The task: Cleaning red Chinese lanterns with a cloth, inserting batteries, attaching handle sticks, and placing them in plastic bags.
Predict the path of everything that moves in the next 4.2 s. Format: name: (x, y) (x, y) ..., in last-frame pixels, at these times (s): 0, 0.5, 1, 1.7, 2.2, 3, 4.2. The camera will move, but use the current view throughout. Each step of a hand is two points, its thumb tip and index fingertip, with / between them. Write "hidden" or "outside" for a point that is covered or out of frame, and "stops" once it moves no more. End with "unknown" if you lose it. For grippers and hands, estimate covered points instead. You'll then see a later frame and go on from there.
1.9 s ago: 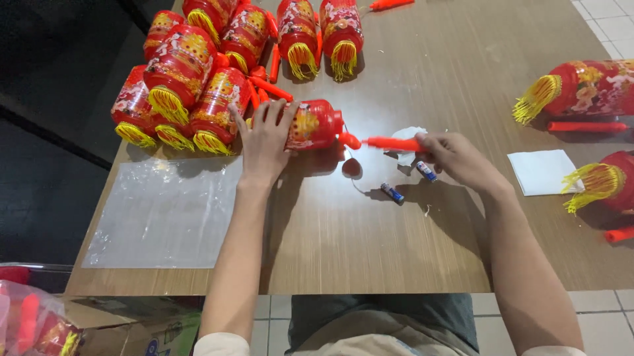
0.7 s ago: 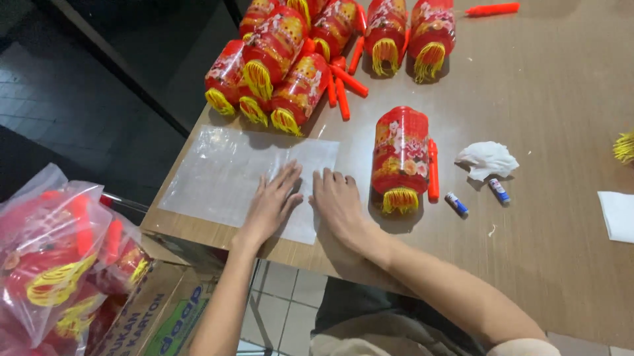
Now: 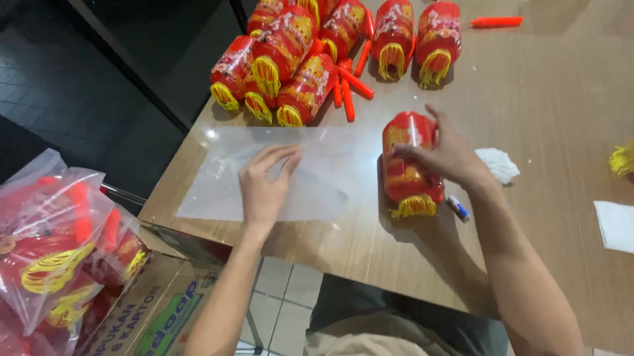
red lantern with yellow tassel and handle stick: (411, 161) (409, 137) (388, 157) (373, 146) (369, 140) (379, 123) (370, 158)
clear plastic bag: (272, 176) (279, 182) (335, 208) (324, 187) (326, 189) (353, 176) (381, 154)
left hand: (301, 155)/(300, 152) (324, 158)/(325, 149) (373, 187)/(343, 100) (368, 189)/(373, 119) (364, 184)/(364, 114) (385, 169)/(371, 94) (367, 99)/(353, 90)
right hand: (391, 151)/(425, 107) (427, 132)/(473, 118) (395, 176)/(447, 138) (481, 128)/(465, 137) (447, 158)/(459, 133) (425, 177)/(454, 105) (425, 117)/(425, 98)

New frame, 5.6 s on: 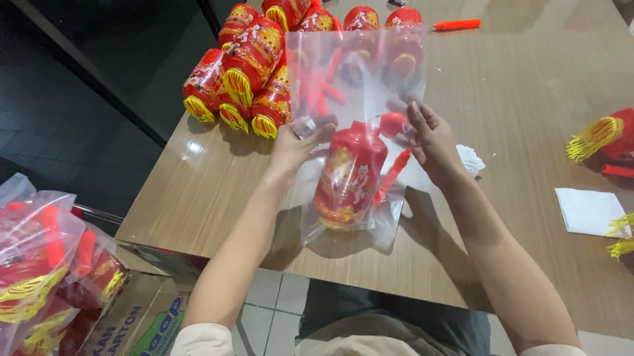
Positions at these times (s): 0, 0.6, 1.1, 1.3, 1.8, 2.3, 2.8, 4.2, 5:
red lantern with yellow tassel and handle stick: (351, 175) (350, 169) (354, 171) (352, 172) (354, 172) (344, 178) (335, 171) (579, 68) (588, 78)
clear plastic bag: (355, 138) (367, 133) (383, 130) (381, 132) (378, 143) (360, 173) (360, 168) (580, 74) (600, 86)
left hand: (338, 124)/(331, 121) (327, 126)/(317, 111) (355, 129)/(352, 112) (344, 124)/(344, 108) (334, 125)/(330, 114) (323, 133)/(314, 148) (332, 134)/(300, 135) (550, 60)/(530, 53) (505, 29)/(488, 21)
right hand: (412, 108)/(408, 103) (415, 118)/(408, 104) (411, 120)/(418, 110) (412, 120)/(419, 99) (417, 133)/(417, 116) (436, 152)/(429, 167) (410, 158)/(450, 138) (616, 74)/(581, 67) (631, 98)/(594, 90)

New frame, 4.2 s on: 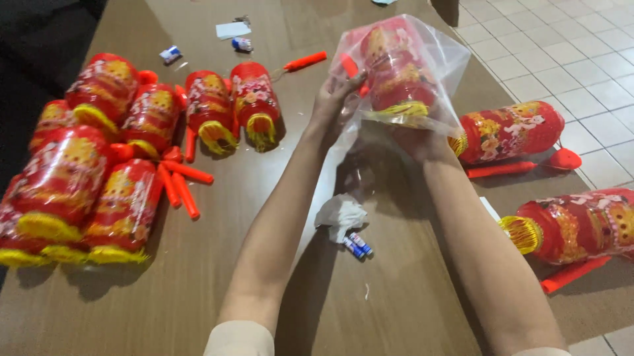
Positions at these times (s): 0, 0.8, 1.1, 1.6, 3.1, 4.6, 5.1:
red lantern with yellow tassel and handle stick: (396, 69) (409, 79) (404, 71) (399, 89) stops
clear plastic bag: (401, 74) (423, 82) (420, 70) (409, 86) stops
red lantern with yellow tassel and handle stick: (255, 99) (255, 99) (216, 75) (206, 96) (239, 234) (258, 240) (246, 269)
crumpled white wiping cloth: (341, 215) (341, 215) (341, 215) (341, 215) (213, 347) (204, 263) (207, 301)
left hand: (363, 75)/(350, 62) (322, 37)/(304, 33) (254, 85)/(216, 55) (219, 121)/(177, 87) (174, 267)/(231, 225) (211, 252)/(240, 235) (170, 277)/(233, 266)
right hand: (426, 73)/(398, 68) (449, 93)/(420, 86) (419, 90)/(420, 96) (368, 175)/(356, 155) outside/(184, 320) (211, 304)/(192, 233) outside/(180, 313)

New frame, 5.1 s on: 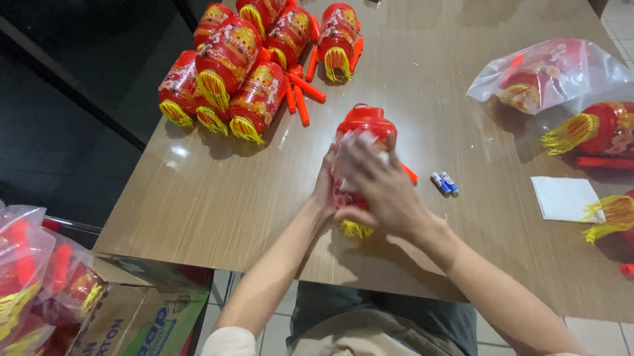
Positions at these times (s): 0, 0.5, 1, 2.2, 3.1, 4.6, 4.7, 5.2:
red lantern with yellow tassel and handle stick: (365, 163) (346, 154) (344, 152) (360, 161) (365, 177) (357, 156) (347, 153) (362, 159)
crumpled white wiping cloth: (355, 153) (350, 172) (378, 165) (347, 153) (381, 121) (381, 125) (378, 148) (412, 131)
left hand: (330, 130)/(367, 148) (310, 120)/(344, 144) (306, 135)/(352, 134) (327, 144)/(358, 147) (345, 153)/(369, 157) (327, 142)/(350, 139) (316, 143)/(341, 139) (339, 143)/(357, 125)
right hand: (322, 221)/(324, 160) (326, 240)/(327, 178) (349, 181)/(373, 126) (336, 187)/(336, 141) (391, 133)/(385, 97) (362, 140)/(372, 103) (363, 155)/(370, 125) (421, 131)/(404, 121)

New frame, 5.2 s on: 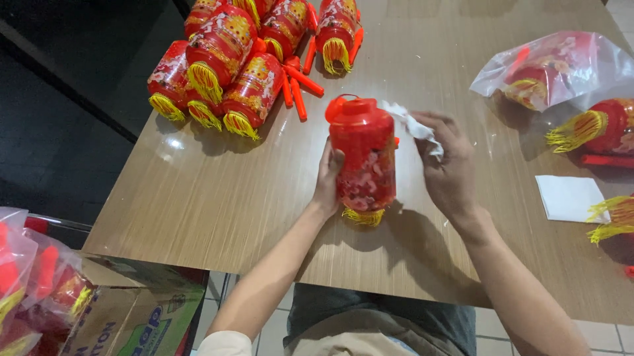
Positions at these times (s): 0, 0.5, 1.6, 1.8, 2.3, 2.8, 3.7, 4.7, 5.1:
red lantern with yellow tassel and handle stick: (363, 158) (360, 160) (369, 180) (371, 181) (366, 177) (372, 184) (358, 200) (369, 198) (366, 196)
crumpled white wiping cloth: (414, 127) (391, 116) (410, 143) (412, 138) (411, 147) (422, 106) (384, 137) (394, 140) (410, 136)
left hand: (339, 142)/(357, 122) (336, 155)/(346, 127) (342, 151)/(367, 139) (339, 154)/(359, 142) (352, 137)/(364, 135) (318, 129)/(359, 159) (327, 164)/(362, 163) (338, 166)/(375, 163) (338, 165)/(373, 161)
right hand: (426, 130)/(407, 118) (380, 151)/(383, 110) (385, 154)/(387, 127) (393, 144)/(398, 124) (390, 161)/(392, 120) (416, 122)/(427, 83) (381, 133)/(358, 123) (399, 143)/(376, 130) (404, 127)/(402, 119)

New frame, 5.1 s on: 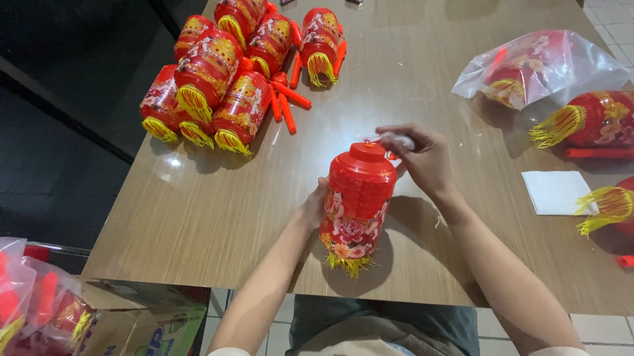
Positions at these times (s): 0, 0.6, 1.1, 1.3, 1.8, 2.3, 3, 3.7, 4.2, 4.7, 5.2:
red lantern with yellow tassel and handle stick: (358, 203) (349, 195) (331, 181) (309, 173) (295, 161) (285, 180) (282, 176) (281, 177) (279, 177) (282, 174) (282, 181)
crumpled white wiping cloth: (394, 141) (390, 152) (387, 159) (402, 156) (425, 159) hidden hidden (385, 161) (421, 144) (422, 143) (424, 133)
left hand: (327, 174)/(362, 168) (308, 165)/(364, 164) (286, 155)/(334, 154) (290, 140)/(331, 144) (321, 184)/(305, 122) (378, 170)/(374, 160) (370, 165)/(364, 152) (355, 169)/(360, 159) (354, 166)/(358, 151) (365, 174)/(364, 158) (370, 172)/(372, 159)
right hand: (388, 133)/(385, 126) (391, 171)/(379, 144) (378, 174)/(382, 157) (386, 160)/(398, 146) (410, 159)/(415, 153) (380, 175)/(381, 161) (397, 161)/(386, 147) (388, 166)/(379, 156) (420, 142)/(430, 138) (427, 143)/(425, 143) (439, 131)/(433, 134)

